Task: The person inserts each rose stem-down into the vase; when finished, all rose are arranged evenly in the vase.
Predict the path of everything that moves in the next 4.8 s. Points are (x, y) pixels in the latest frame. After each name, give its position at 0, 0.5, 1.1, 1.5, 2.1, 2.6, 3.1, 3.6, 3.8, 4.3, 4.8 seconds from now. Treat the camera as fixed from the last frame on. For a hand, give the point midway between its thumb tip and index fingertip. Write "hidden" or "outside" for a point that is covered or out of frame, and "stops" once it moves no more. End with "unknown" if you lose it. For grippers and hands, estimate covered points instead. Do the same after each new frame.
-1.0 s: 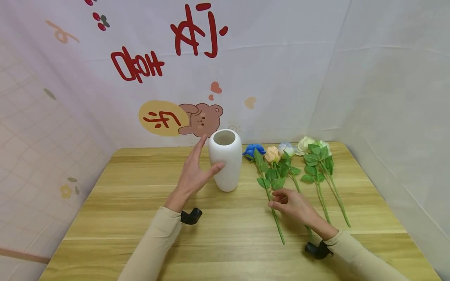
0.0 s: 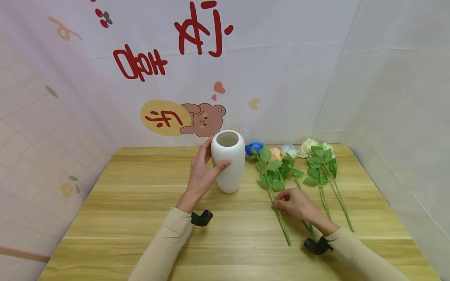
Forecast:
dark blue rose: (268, 183) (268, 157) (264, 113) (257, 91) (247, 65) (234, 54) (228, 70) (225, 83) (225, 85) (226, 93) (229, 107)
right hand: (276, 205) (275, 180) (270, 146) (260, 129) (246, 102) (233, 92) (228, 107) (227, 117) stops

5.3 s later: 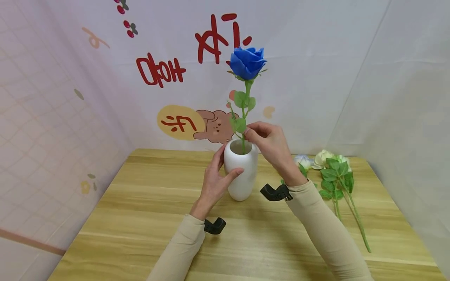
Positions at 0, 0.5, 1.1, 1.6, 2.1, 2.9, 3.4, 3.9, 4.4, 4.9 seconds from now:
dark blue rose: (244, 125) (238, 131) (235, 143) stops
peach rose: (282, 171) (282, 171) (282, 171) (282, 171) (299, 199) (291, 162) (289, 113) (283, 79) (256, 103) (246, 126)
right hand: (244, 131) (240, 142) (272, 151) (296, 180) (297, 206) (290, 170) (286, 124) (280, 91) (255, 114) (248, 136)

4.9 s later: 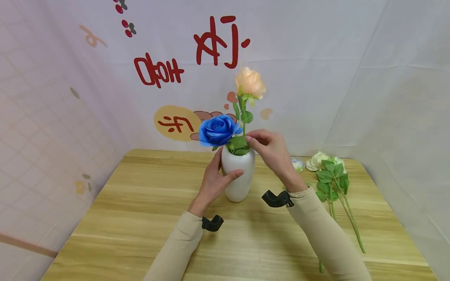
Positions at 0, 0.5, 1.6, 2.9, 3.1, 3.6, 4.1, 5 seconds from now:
peach rose: (244, 127) (247, 136) stops
pale blue rose: (298, 168) (298, 168) (298, 168) (311, 203) (310, 203) (310, 190) (317, 164) (327, 115)
right hand: (245, 137) (248, 145) (300, 171) (309, 207) (309, 209) (309, 195) (314, 172) (316, 128)

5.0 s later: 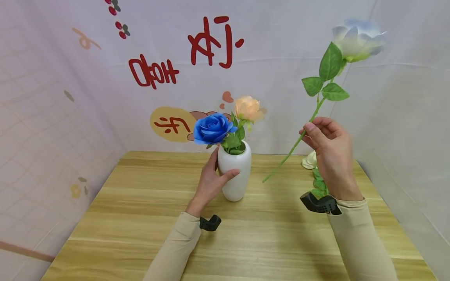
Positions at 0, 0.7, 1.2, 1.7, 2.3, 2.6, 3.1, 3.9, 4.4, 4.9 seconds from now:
pale blue rose: (316, 111) (313, 79) (294, 77) (269, 90) (244, 109) (235, 116) (234, 128) (236, 122) stops
right hand: (310, 125) (305, 90) (287, 89) (265, 103) (244, 122) (240, 131) (243, 138) (282, 152) (312, 160) (340, 172)

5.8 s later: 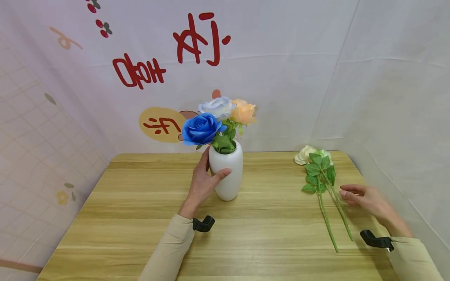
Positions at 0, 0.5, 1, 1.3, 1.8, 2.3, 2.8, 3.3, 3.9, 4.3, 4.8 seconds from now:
cream yellow rose: (328, 187) (329, 187) (332, 182) (337, 172) (338, 154) (331, 137) (319, 121) (308, 94) (288, 72) (269, 74) (252, 90)
right hand: (344, 192) (340, 196) (337, 195) (343, 187) (342, 175) (331, 162) (315, 146) (296, 124) (271, 101) (255, 99) (242, 117)

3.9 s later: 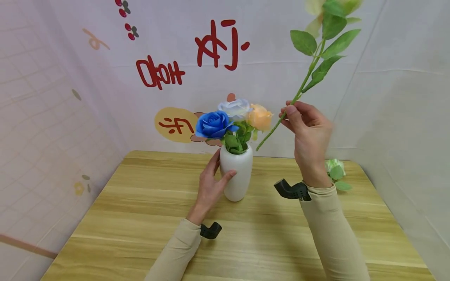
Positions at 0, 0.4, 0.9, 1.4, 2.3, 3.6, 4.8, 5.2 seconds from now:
cream yellow rose: (307, 78) (287, 79) (268, 94) (253, 108) (250, 124) (246, 122) stops
right hand: (287, 106) (272, 102) (258, 120) (247, 134) (247, 142) (274, 155) (336, 182) (341, 194)

